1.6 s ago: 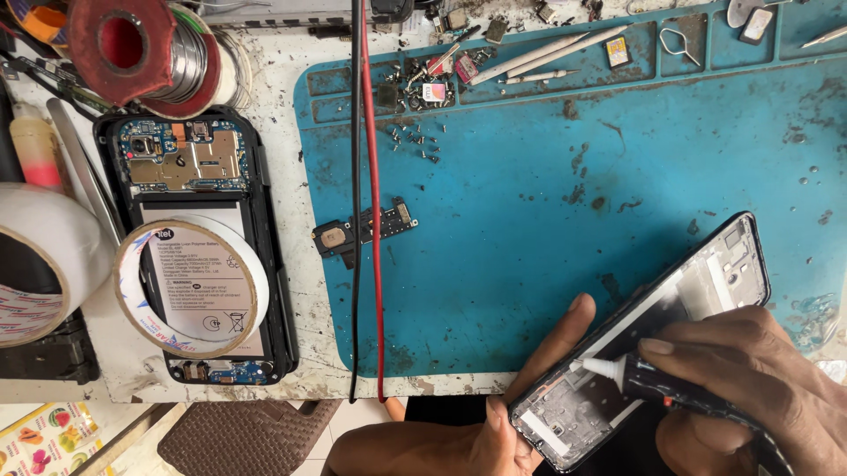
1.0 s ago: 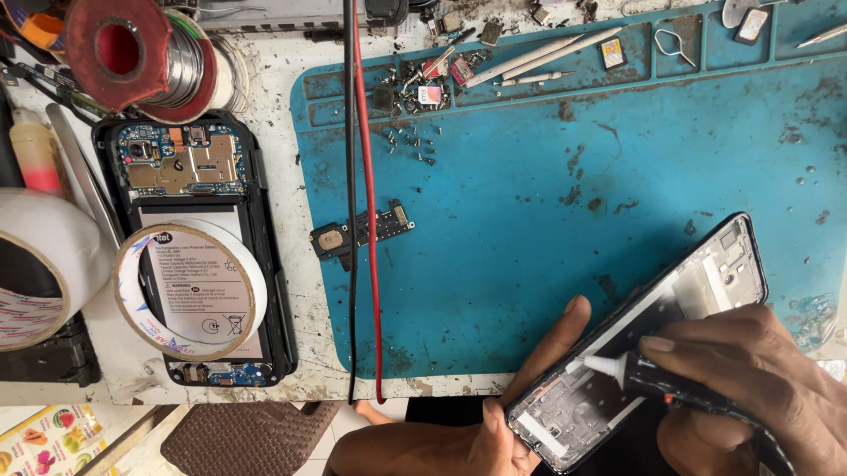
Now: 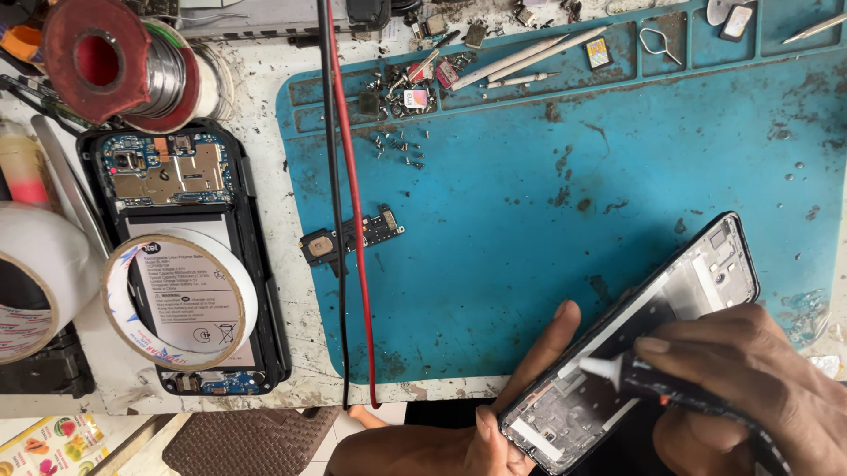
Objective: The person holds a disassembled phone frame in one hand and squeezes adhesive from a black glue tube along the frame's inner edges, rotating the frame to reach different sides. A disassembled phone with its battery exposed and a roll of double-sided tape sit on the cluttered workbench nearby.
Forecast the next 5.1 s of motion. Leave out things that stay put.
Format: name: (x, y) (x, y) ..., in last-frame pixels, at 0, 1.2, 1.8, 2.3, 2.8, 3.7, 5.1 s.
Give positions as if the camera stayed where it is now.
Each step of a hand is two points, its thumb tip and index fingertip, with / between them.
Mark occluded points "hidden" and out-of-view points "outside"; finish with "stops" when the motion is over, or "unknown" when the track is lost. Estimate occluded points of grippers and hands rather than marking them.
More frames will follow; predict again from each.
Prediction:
disassembled phone frame: (631, 338) (630, 339) (627, 340) (626, 340) (623, 342) (619, 344) (615, 384)
black glue tube: (693, 398) (700, 390) (704, 384) (706, 382) (707, 381) (706, 379) (744, 417)
left hand: (478, 406)/(570, 316) (476, 409)/(564, 317) (472, 409)/(557, 322) (472, 413)/(556, 322) (476, 419)/(546, 325) (477, 416)/(545, 327) (534, 465)/(541, 359)
right hand: (659, 382)/(668, 343) (662, 377)/(676, 326) (670, 377)/(685, 323) (671, 384)/(683, 324) (680, 378)/(686, 328) (679, 361)/(688, 325) (738, 440)/(691, 364)

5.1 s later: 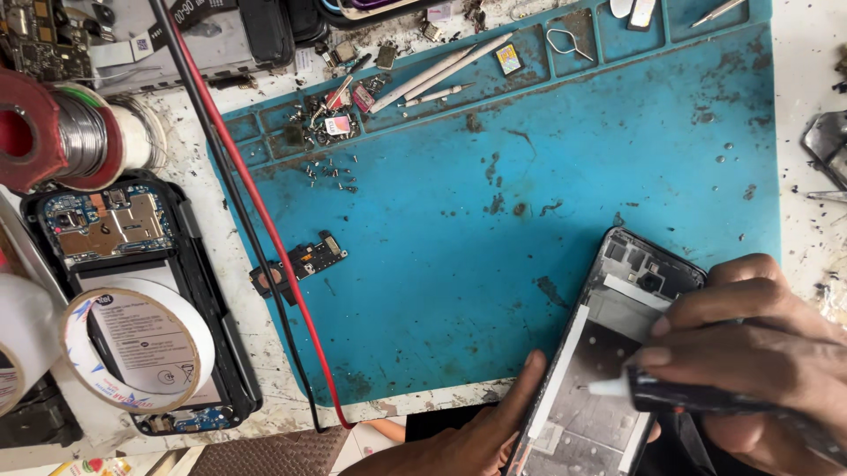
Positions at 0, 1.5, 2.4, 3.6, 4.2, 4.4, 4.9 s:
disassembled phone frame: (605, 373) (605, 393) (605, 396) (605, 397) (603, 398) stops
black glue tube: (715, 401) (693, 404) (694, 403) (693, 397) (689, 391) stops
left hand: (533, 461)/(530, 355) outside/(525, 392) outside/(520, 401) outside/(519, 401) outside/(518, 404) stops
right hand: (710, 425)/(661, 350) (683, 432)/(642, 355) (684, 426)/(642, 357) (676, 413)/(651, 346) (663, 400)/(654, 340) (664, 399)/(653, 340) (664, 390)/(652, 335)

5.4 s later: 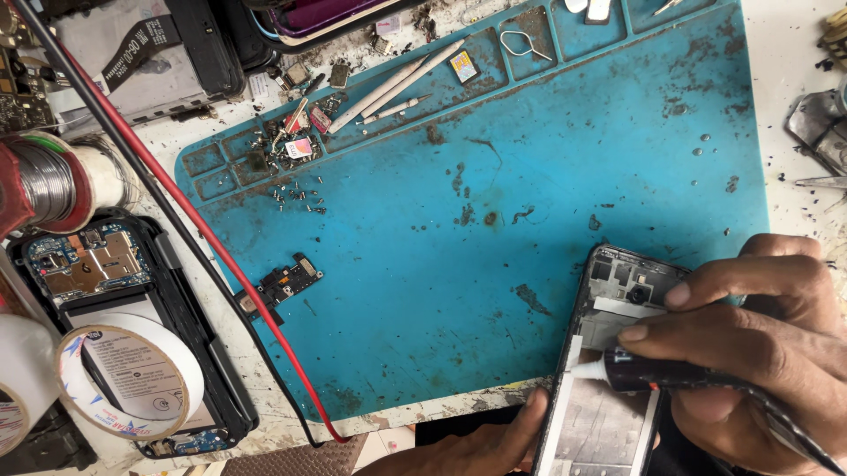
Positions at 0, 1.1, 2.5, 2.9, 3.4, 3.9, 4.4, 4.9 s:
disassembled phone frame: (607, 391) (604, 392) (595, 396) (593, 394) (589, 393) hidden hidden hidden
black glue tube: (691, 378) (691, 363) (688, 353) (686, 349) (711, 334) (704, 360) (679, 370) (660, 376)
left hand: outside/(524, 401) outside/(516, 402) (505, 468)/(509, 401) (509, 468)/(510, 400) (500, 465)/(498, 393) unknown
right hand: (659, 374)/(649, 326) (656, 357)/(648, 315) (660, 363)/(649, 304) (657, 354)/(652, 301) (719, 337)/(670, 286) (685, 383)/(655, 317) (679, 383)/(639, 327) (653, 386)/(614, 330)

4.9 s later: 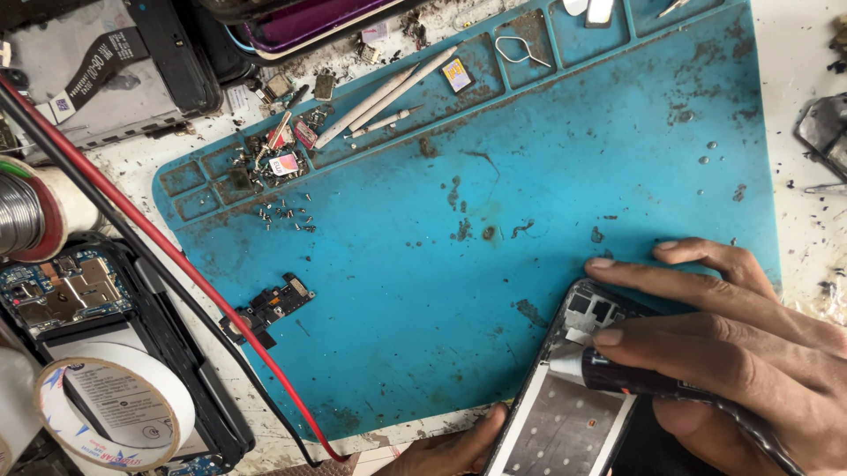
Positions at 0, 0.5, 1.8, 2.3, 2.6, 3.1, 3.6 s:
right hand: (658, 394)/(617, 338) (648, 393)/(614, 334) (645, 395)/(626, 334) (647, 392)/(632, 332) (644, 378)/(636, 323) (653, 368)/(643, 321) (654, 352)/(637, 310)

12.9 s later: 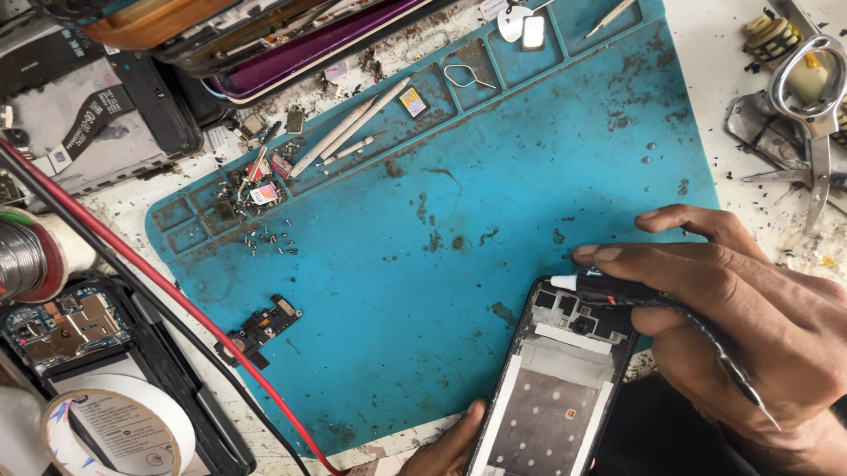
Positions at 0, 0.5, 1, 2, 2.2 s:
disassembled phone frame: hidden hidden hidden (594, 369) (558, 349)
black glue tube: (659, 300) (656, 301) (658, 298) outside (583, 289)
right hand: (630, 289)/(620, 244) (628, 293)/(624, 253) (633, 282)/(629, 245) (804, 318)/(728, 363) (602, 276)/(508, 331)

